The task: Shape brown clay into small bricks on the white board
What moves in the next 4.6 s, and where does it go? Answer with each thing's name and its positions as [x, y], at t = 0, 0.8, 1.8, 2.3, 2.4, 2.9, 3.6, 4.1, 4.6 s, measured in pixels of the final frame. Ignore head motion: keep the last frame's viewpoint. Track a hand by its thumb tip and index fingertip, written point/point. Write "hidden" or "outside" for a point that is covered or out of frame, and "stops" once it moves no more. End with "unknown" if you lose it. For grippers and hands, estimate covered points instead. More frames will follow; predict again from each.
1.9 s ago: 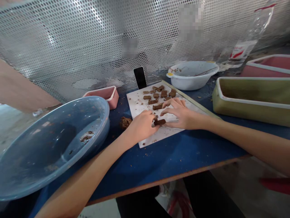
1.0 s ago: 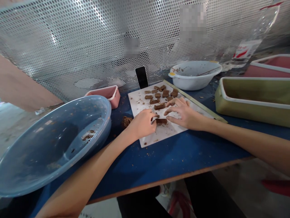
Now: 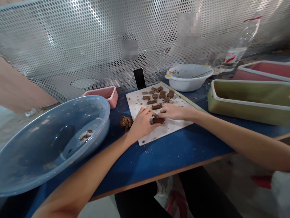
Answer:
left hand: [162, 123]/[156, 118] [161, 123]/[156, 118] [154, 117]/[155, 118] [149, 116]/[155, 117] [152, 118]/[156, 117] [161, 123]/[158, 119] [159, 120]/[158, 116] [144, 119]/[152, 115] [144, 118]/[155, 118]

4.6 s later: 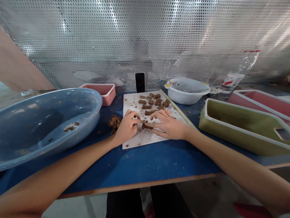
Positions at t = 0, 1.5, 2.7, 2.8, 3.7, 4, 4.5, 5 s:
left hand: [134, 122]/[145, 124] [137, 123]/[146, 121] [136, 123]/[146, 119] [136, 123]/[145, 119] stops
right hand: [152, 130]/[146, 126] [151, 126]/[151, 122] [150, 122]/[151, 124] [149, 123]/[151, 125] [151, 137]/[150, 132] [150, 139]/[149, 134] [150, 135]/[149, 131] [150, 132]/[149, 131]

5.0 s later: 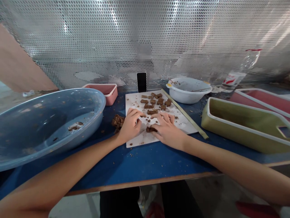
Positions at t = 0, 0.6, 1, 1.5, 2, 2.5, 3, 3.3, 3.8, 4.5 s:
right hand: [153, 131]/[152, 130] [153, 131]/[153, 131] [153, 131]/[152, 131] [154, 137]/[154, 133] [154, 137]/[154, 135] [154, 137]/[154, 135] [158, 126]/[157, 125] [154, 134]/[153, 131] [153, 133]/[151, 130] [152, 133]/[153, 130]

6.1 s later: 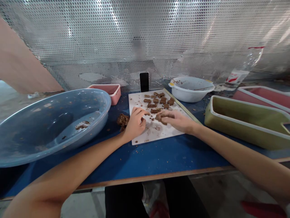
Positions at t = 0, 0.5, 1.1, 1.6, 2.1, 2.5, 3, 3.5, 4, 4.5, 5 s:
brown clay brick: [162, 119] [164, 116] [164, 122] [164, 127] [163, 127] [162, 126] [159, 121] [158, 121] [159, 120] [157, 124] [157, 124]
left hand: [142, 120]/[150, 117] [146, 119]/[151, 112] [157, 127]/[160, 116] [158, 128]/[162, 122] [158, 129]/[161, 123] [158, 129]/[159, 122] [156, 124]/[156, 117] [156, 124]/[155, 117] [152, 121]/[156, 113] [146, 116]/[150, 113] [150, 119]/[153, 118]
right hand: [160, 120]/[160, 123] [163, 113]/[162, 118] [163, 121]/[165, 127] [162, 125]/[162, 129] [162, 125]/[162, 130] [163, 117]/[158, 122] [160, 126]/[160, 117] [160, 123]/[160, 118] [160, 123]/[161, 120] [157, 126]/[158, 123] [160, 125]/[159, 121]

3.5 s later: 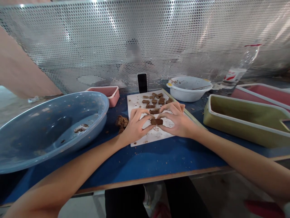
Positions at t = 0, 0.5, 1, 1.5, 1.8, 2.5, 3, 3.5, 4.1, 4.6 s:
left hand: [155, 125]/[154, 118] [150, 122]/[154, 113] [145, 117]/[149, 114] [149, 120]/[152, 119] [156, 127]/[155, 122] [146, 121]/[153, 119] [144, 121]/[152, 120] [144, 121]/[152, 120] [144, 121]/[154, 125] [157, 128]/[154, 123]
right hand: [158, 124]/[158, 119] [158, 123]/[159, 120] [156, 127]/[157, 124] [159, 126]/[158, 122] [159, 126]/[159, 124] [161, 127]/[155, 123] [162, 128]/[156, 127] [161, 127]/[158, 123] [158, 128]/[156, 123] [158, 127]/[158, 124]

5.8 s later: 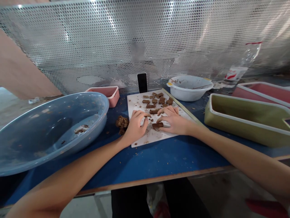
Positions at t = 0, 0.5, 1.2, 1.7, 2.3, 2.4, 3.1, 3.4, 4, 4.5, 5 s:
brown clay brick: [158, 125] [158, 123] [139, 109] [140, 112] stops
small brown clay scrap: hidden hidden [134, 123] [134, 123] [134, 123] [134, 123] [134, 123] [134, 123] [134, 123] [135, 122] [138, 114]
left hand: [146, 119]/[150, 118] [150, 125]/[155, 123] [155, 135]/[159, 133] [155, 134]/[158, 132] [155, 133]/[158, 132] [155, 132]/[158, 132] [154, 134]/[158, 131] [154, 134]/[157, 132] [137, 115]/[136, 112] [134, 123]/[134, 123] [139, 118]/[140, 114]
right hand: [158, 129]/[158, 125] [157, 125]/[159, 123] [138, 111]/[141, 108] [142, 111]/[142, 108] [150, 113]/[147, 111] [150, 113]/[147, 111] [154, 111]/[150, 107] [154, 110]/[150, 108] [153, 112]/[150, 112] [152, 115]/[148, 114] [150, 118]/[146, 117]

